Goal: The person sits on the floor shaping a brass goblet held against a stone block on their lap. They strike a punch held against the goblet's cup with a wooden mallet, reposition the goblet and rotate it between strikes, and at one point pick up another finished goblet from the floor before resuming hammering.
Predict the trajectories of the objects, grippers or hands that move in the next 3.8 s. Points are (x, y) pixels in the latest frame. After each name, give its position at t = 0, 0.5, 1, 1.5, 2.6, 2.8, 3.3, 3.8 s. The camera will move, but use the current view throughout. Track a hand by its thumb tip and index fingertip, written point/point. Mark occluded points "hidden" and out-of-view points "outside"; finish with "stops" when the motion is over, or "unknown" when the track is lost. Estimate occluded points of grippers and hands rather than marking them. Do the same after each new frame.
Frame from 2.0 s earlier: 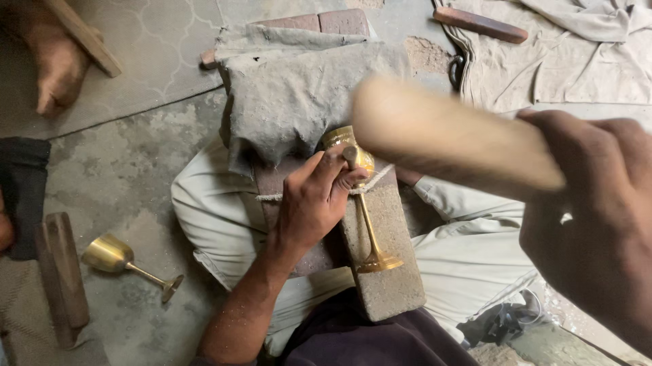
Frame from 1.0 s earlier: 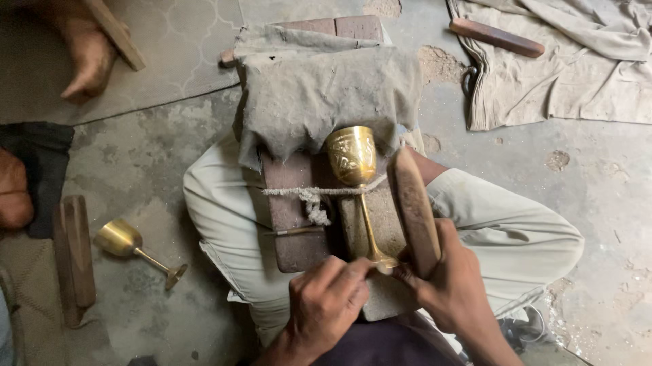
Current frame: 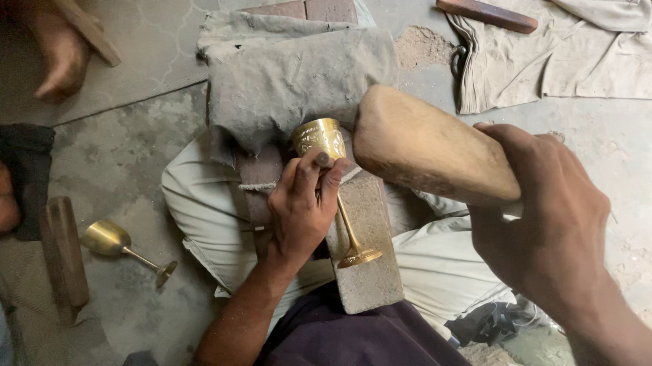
light wooden mallet: (448, 153) (481, 140) (471, 117) (433, 127) (431, 148) (444, 137) (401, 136) (449, 101)
metal punch: (321, 165) (330, 135) (331, 138) (337, 146) (343, 159) (307, 135) (326, 156) (338, 142)
left hand: (343, 169)/(325, 150) (344, 154)/(339, 126) (343, 161)/(330, 126) (349, 163)/(338, 132) (347, 175)/(344, 147) (335, 158)/(319, 150) (340, 165)/(332, 146) (345, 162)/(336, 128)
right hand: (489, 181)/(492, 127) (527, 158)/(530, 131) (513, 144)/(525, 119) (513, 132)/(489, 99) (495, 144)/(488, 122) (531, 155)/(517, 120) (496, 140)/(470, 102) (495, 155)/(496, 115)

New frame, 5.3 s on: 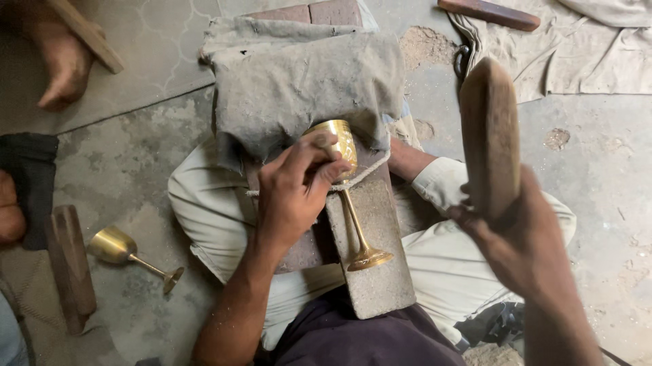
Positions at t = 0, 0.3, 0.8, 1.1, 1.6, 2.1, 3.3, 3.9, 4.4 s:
light wooden mallet: (491, 142) (472, 114) (439, 136) (456, 139) (436, 128) (491, 104) (479, 185) (532, 159) (555, 193)
metal punch: (326, 155) (344, 137) (351, 160) (344, 155) (344, 151) (344, 147) (309, 163) (299, 168) hidden
left hand: (345, 164)/(332, 140) (358, 162)/(345, 125) (356, 174)/(358, 140) (355, 171)/(348, 150) (353, 163)/(342, 134) (360, 163)/(347, 140) (324, 172)/(311, 149) (321, 180)/(305, 174) (318, 164)/(307, 152)
right hand: (452, 214)/(486, 167) (496, 150)/(525, 113) (498, 140)/(503, 117) (528, 145)/(531, 118) (526, 141)/(509, 99) (524, 141)/(540, 93) (463, 231)/(495, 192) (523, 219)/(568, 177) (520, 224)/(545, 218)

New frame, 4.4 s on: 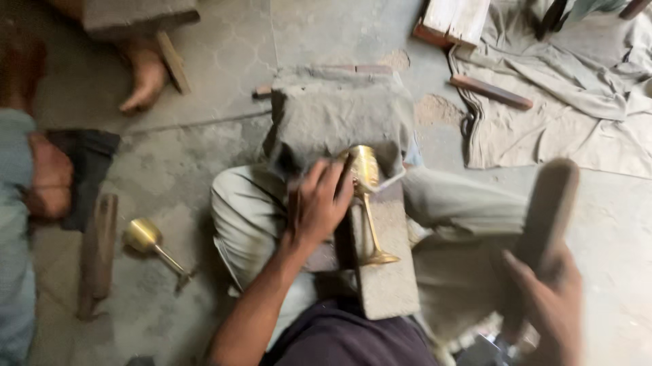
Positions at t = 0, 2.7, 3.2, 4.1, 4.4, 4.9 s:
plain brass goblet: (157, 248) (157, 248) (156, 236) (193, 230) (186, 229) (187, 230)
pointed metal scribing tool: hidden hidden hidden (178, 245) (157, 233) (162, 199)
left hand: (350, 177)/(343, 167) (192, 273)/(166, 267) (171, 253)/(165, 250) (215, 244)/(197, 248) (207, 239)/(190, 246) (210, 238)/(205, 232)

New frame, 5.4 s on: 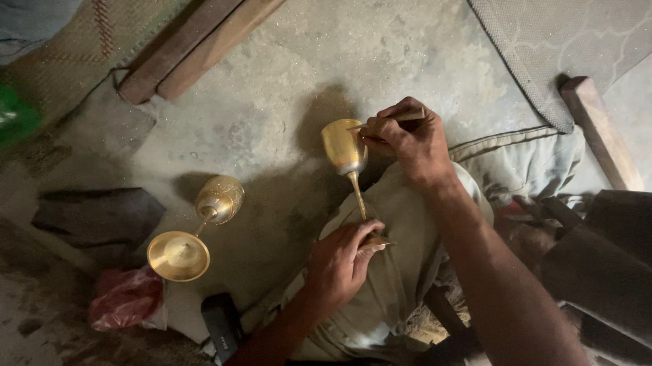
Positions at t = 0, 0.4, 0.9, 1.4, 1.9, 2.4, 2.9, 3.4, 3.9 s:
plain brass goblet: (352, 175) (355, 176) (364, 191) outside outside outside outside outside outside
pointed metal scribing tool: (387, 121) (398, 121) (497, 151) outside hidden hidden hidden hidden hidden
left hand: (384, 239)/(381, 219) (386, 238)/(386, 218) (380, 240)/(393, 223) outside outside outside outside outside outside
right hand: (371, 106)/(367, 107) (370, 101)/(366, 110) (487, 144)/(468, 141) outside outside outside outside outside outside

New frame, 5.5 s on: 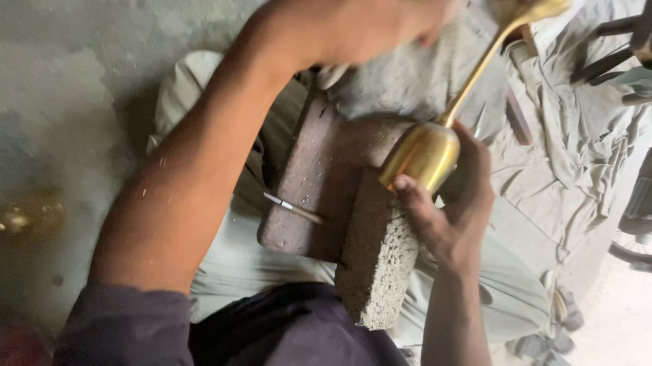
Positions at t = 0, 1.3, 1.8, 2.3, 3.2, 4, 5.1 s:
plain brass goblet: (446, 120) (462, 118) (438, 136) (447, 137) (427, 130) (407, 139) (411, 138)
pointed metal scribing tool: hidden (504, 158) (483, 169) (495, 163) (499, 209) (475, 206) (487, 209)
folded grey cloth: (418, 86) (418, 86) (425, 72) (418, 76) (400, 73) stops
knotted white rope loop: (328, 76) (436, 110) (388, 135) stops
left hand: (435, 18)/(419, 23) (458, 100)/(463, 39) (370, 144)/(405, 48) (362, 120)/(402, 70) (405, 187)/(376, 144) (386, 226)/(363, 159) (383, 222)/(363, 158)
right hand: (397, 177)/(456, 122) (417, 182)/(471, 144) (393, 188)/(451, 160) (400, 193)/(458, 163) (517, 224)/(479, 191) (439, 196)/(451, 188) (447, 190)/(464, 191)

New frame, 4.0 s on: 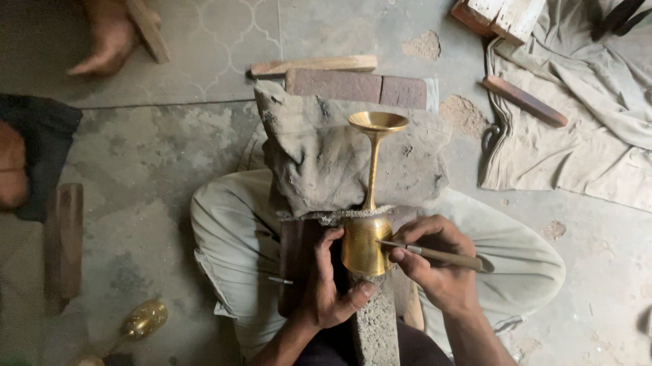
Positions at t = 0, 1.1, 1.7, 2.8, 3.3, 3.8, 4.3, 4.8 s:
plain brass goblet: (369, 204) (372, 203) (374, 197) (363, 201) (353, 202) stops
pointed metal scribing tool: (433, 255) (430, 262) (431, 277) (518, 311) (514, 291) stops
left hand: (367, 287)/(338, 231) (366, 282)/(337, 231) (367, 279)/(338, 227) (363, 278)/(336, 222) (355, 262)/(326, 205) (347, 263)/(330, 206) stops
right hand: (398, 254)/(407, 243) (393, 253)/(407, 250) (396, 264)/(409, 264) (499, 290)/(502, 295) (493, 271)/(496, 274) stops

